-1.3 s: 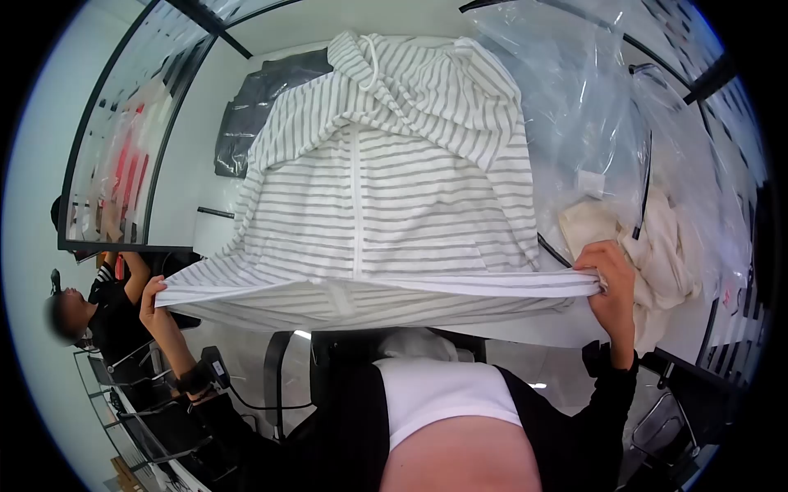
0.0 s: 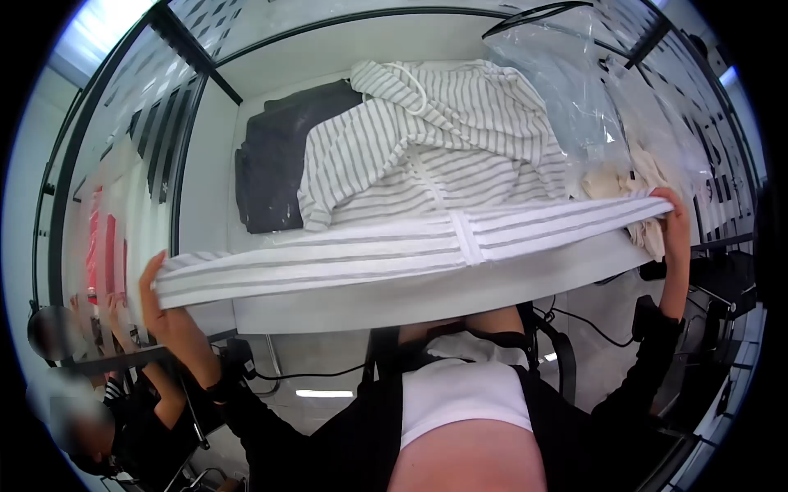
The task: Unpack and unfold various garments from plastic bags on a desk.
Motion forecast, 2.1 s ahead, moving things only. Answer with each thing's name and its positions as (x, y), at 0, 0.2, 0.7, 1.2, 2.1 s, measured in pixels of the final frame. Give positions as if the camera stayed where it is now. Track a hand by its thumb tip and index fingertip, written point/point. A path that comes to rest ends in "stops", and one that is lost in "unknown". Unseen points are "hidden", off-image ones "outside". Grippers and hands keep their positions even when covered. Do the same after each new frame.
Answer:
white and gray striped zip hoodie: (425, 178) (454, 253) (471, 243) (505, 70) (463, 219)
left hand: (164, 281)/(160, 259) (159, 382)/(130, 365) (244, 284)/(265, 267) unknown
right hand: (668, 203)/(658, 193) (717, 258)/(719, 237) (649, 173)/(639, 172) unknown

